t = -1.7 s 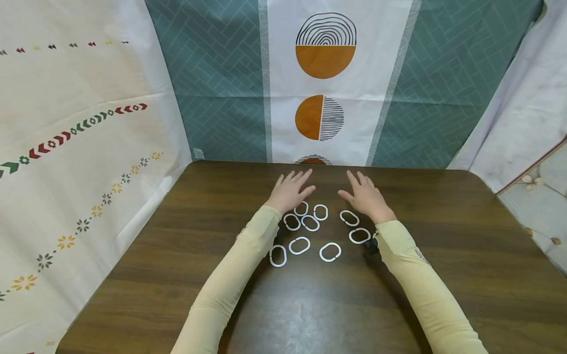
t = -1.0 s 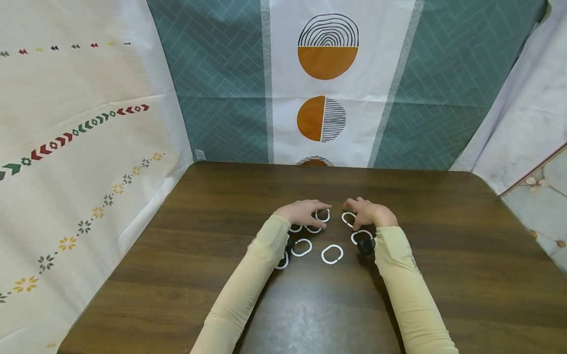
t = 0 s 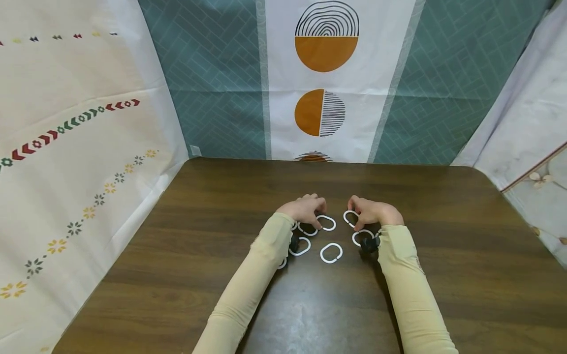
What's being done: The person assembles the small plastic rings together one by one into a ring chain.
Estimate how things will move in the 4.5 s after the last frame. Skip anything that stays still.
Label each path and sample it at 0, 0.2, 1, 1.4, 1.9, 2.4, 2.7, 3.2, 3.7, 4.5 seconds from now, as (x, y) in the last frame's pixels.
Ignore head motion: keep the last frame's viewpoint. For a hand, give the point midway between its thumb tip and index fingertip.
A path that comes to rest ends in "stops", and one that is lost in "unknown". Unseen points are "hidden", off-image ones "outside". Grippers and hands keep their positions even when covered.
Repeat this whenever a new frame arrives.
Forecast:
white plastic ring: (326, 223) (326, 224) (316, 220) (310, 213) (305, 200) (307, 192) (309, 190) (316, 189) (318, 193) (335, 206)
white plastic ring: (351, 218) (351, 219) (354, 213) (354, 216) (352, 197) (341, 189) (336, 191) (332, 192) (332, 194) (334, 189)
left hand: (322, 222) (327, 222) (322, 218) (312, 207) (304, 193) (305, 187) (307, 186) (312, 185) (316, 188) (320, 192)
right hand: (351, 221) (352, 221) (353, 213) (355, 212) (352, 195) (344, 188) (339, 188) stops

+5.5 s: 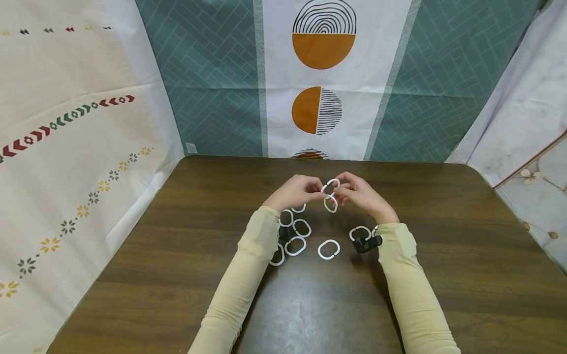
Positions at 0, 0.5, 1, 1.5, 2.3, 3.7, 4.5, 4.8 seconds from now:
white plastic ring: (330, 204) (324, 201) (320, 201) (318, 203) (317, 211) (325, 224) (323, 223) (320, 219)
white plastic ring: (330, 188) (322, 189) (318, 189) (318, 191) (317, 198) (324, 209) (323, 207) (318, 205)
white plastic ring: (360, 234) (360, 234) (360, 234) (357, 230) (346, 208) (331, 206) (330, 195) (325, 194)
left hand: (322, 197) (313, 190) (310, 189) (309, 191) (308, 195) (321, 204) (318, 197) (315, 192)
right hand: (333, 187) (349, 209) (364, 227) (357, 223) (343, 203) (328, 197) (331, 188) (330, 192)

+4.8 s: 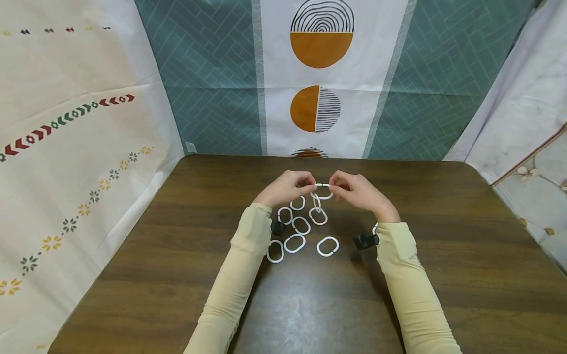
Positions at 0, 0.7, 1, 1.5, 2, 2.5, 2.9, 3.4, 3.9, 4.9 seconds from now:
white plastic ring: (377, 230) (377, 230) (381, 232) (373, 229) (348, 201) (330, 188) (333, 194) (329, 197) (325, 196) (317, 180)
right hand: (329, 190) (369, 224) (377, 231) (372, 229) (343, 193) (328, 178) (329, 183) (327, 187) (322, 185) (321, 179)

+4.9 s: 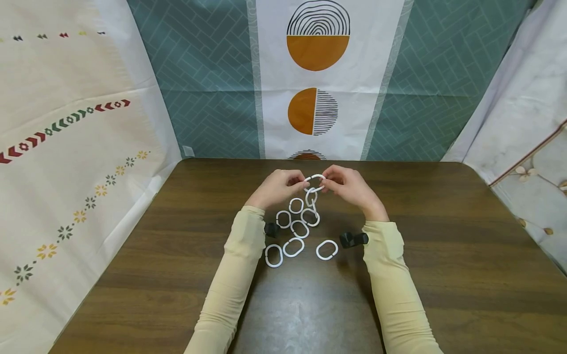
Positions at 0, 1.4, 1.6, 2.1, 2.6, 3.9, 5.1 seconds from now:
white plastic ring: (310, 217) (296, 204) (297, 205) (302, 208) (301, 208) (301, 207) (309, 212)
white plastic ring: (312, 208) (297, 195) (298, 198) (304, 200) (304, 202) (306, 205) (313, 206)
white plastic ring: (311, 198) (300, 185) (300, 185) (304, 187) (303, 190) (307, 195) (312, 202)
white plastic ring: (315, 183) (305, 171) (305, 171) (308, 174) (308, 178) (311, 185) (311, 192)
white plastic ring: (299, 229) (299, 229) (302, 232) (303, 229) (304, 219) (318, 179) (313, 176)
left hand: (305, 186) (296, 172) (296, 172) (298, 174) (299, 178) (304, 185) (302, 180)
right hand: (319, 182) (293, 232) (298, 232) (302, 231) (301, 215) (315, 178) (313, 175)

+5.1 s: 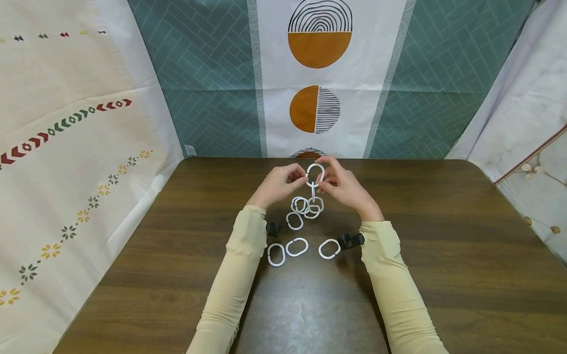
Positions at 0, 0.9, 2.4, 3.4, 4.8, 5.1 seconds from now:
white plastic ring: (315, 206) (302, 206) hidden hidden hidden hidden
white plastic ring: (315, 175) (305, 172) (306, 176) (314, 191) (309, 193) (308, 195)
white plastic ring: (295, 221) (295, 221) (308, 209) (324, 185) (313, 181) (311, 183)
left hand: (304, 179) (297, 168) (297, 172) (307, 186) (303, 180) (303, 181)
right hand: (315, 173) (310, 189) (305, 199) (325, 174) (319, 183) (318, 190)

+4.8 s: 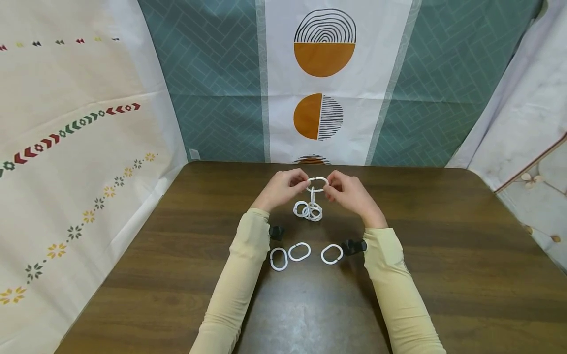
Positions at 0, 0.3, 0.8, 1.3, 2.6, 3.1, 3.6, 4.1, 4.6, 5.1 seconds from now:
white plastic ring: (313, 198) (311, 199) (312, 200) (314, 202) (318, 205) (323, 206) (323, 206) (323, 208) (322, 209) (315, 209)
white plastic ring: (317, 185) (315, 188) (316, 189) (317, 192) (320, 195) (320, 195) (320, 194) (324, 200) (321, 199) (315, 198)
white plastic ring: (331, 255) (331, 255) (331, 255) (330, 252) (327, 186) (329, 189) (328, 189) (328, 184) (327, 184) (319, 186)
left hand: (307, 184) (307, 185) (307, 185) (309, 189) (313, 194) (314, 194) (314, 193) (315, 191) (315, 191) (309, 186)
right hand: (323, 188) (321, 194) (327, 228) (327, 255) (329, 188) (330, 194) (329, 193) (329, 192) (323, 193) (320, 199)

